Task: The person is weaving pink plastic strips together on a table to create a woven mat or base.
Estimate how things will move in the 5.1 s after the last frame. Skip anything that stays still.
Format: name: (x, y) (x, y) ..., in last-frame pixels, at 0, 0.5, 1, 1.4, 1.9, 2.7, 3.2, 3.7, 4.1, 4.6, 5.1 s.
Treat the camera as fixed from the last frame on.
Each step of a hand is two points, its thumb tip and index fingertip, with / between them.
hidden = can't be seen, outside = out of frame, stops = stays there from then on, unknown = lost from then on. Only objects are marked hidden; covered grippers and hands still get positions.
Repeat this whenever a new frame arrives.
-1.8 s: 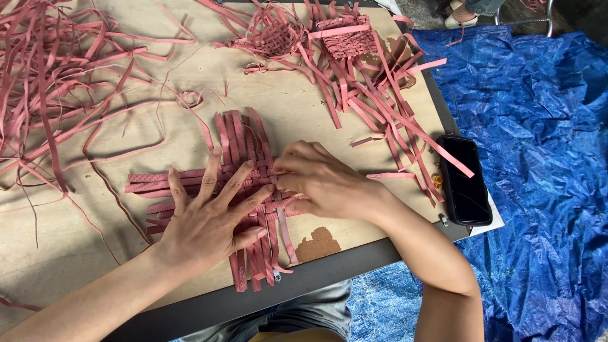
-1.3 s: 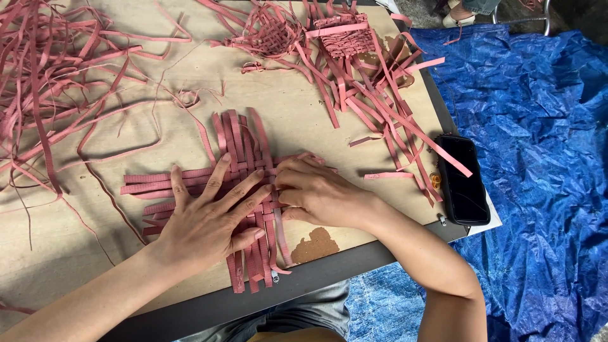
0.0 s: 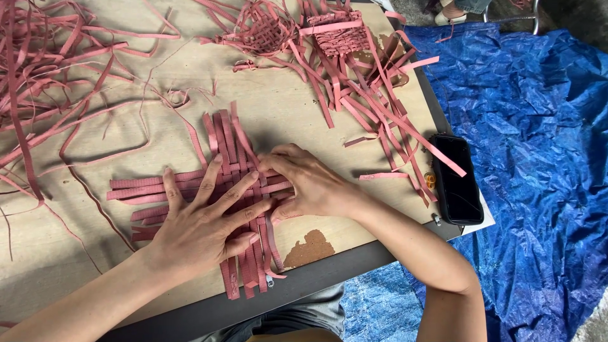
right hand: (277, 222)/(259, 172) (278, 220)/(261, 165) (281, 217)/(258, 165) (249, 142)/(242, 120) (253, 147)/(254, 138) (256, 146)/(245, 126) (255, 145)/(257, 129) (251, 143)/(250, 140) (257, 165)/(246, 126) (262, 164)/(242, 139) (256, 155)/(254, 158)

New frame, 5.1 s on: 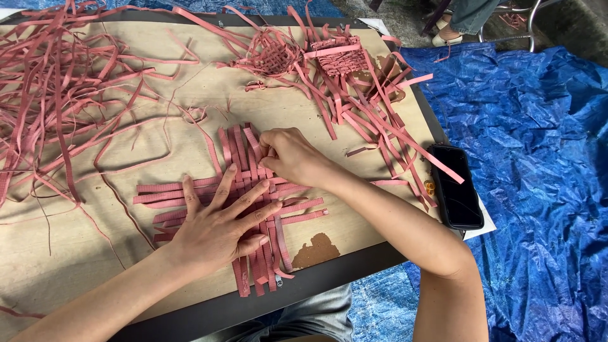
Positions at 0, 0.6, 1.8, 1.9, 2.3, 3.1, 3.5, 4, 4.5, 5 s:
single pink weaving strip: hidden hidden hidden hidden (273, 156) (261, 155) (256, 153) (262, 156) (264, 163) (254, 163)
right hand: (264, 163)/(263, 165) (260, 162)/(262, 159) (260, 154)/(267, 142) (265, 157)/(269, 141) (263, 156)/(259, 155) (255, 159)/(255, 157) (246, 154)/(254, 157) (255, 159)/(262, 162) (255, 163)/(258, 170) (258, 162)/(251, 161)

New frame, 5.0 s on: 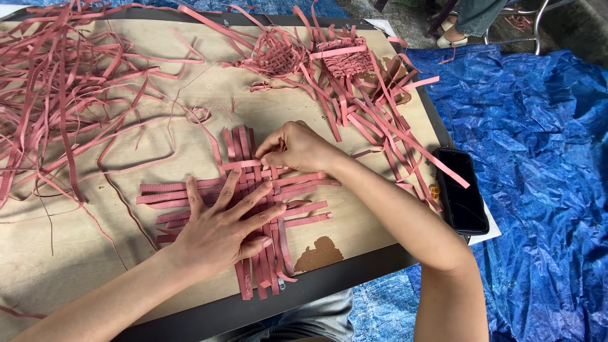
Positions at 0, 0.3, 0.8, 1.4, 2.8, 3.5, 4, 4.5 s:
right hand: (262, 162)/(255, 160) (275, 165)/(255, 160) (277, 171)/(270, 154) (276, 172)/(260, 149) (279, 166)/(268, 154) (260, 167)/(258, 170) (274, 166)/(236, 161) (249, 170)/(236, 169)

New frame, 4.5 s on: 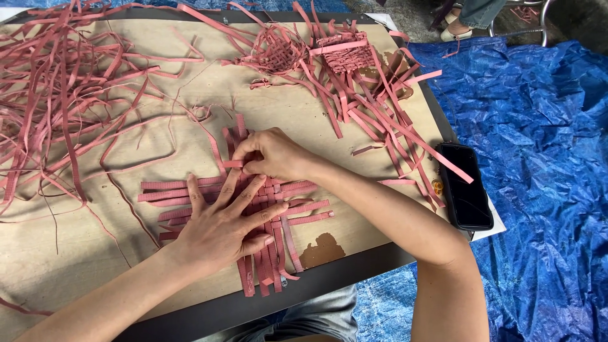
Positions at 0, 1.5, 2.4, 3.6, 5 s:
right hand: (248, 169)/(235, 168) (259, 164)/(249, 158) (252, 159)/(245, 165) (234, 156)/(215, 133) (269, 162)/(259, 159)

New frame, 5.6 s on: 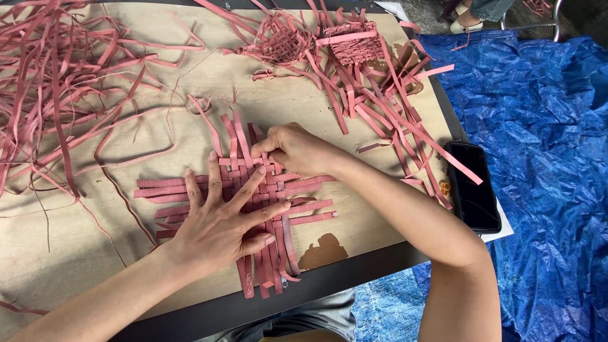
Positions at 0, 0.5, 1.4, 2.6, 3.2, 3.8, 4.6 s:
right hand: (277, 151)/(250, 158) (245, 141)/(256, 161) (279, 155)/(229, 156) (301, 231)/(266, 174) (293, 222)/(267, 171) (294, 230)/(265, 167) (289, 221)/(267, 159)

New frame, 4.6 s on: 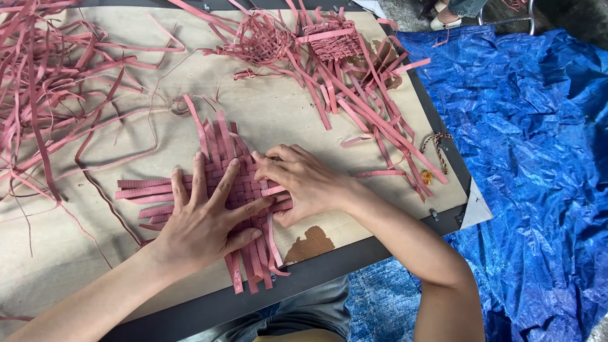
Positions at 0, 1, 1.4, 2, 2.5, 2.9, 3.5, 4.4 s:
left hand: (259, 234)/(271, 198) (262, 236)/(272, 196) (261, 235)/(273, 199) (262, 233)/(225, 174) (213, 253)/(201, 159) (208, 250)/(205, 170) (220, 244)/(217, 166) (216, 242)/(212, 165)
right hand: (276, 218)/(251, 157) (276, 220)/(249, 155) (278, 216)/(247, 154) (281, 219)/(245, 184) (277, 219)/(244, 184) (279, 221)/(245, 186) (282, 220)/(246, 185) (276, 225)/(253, 162)

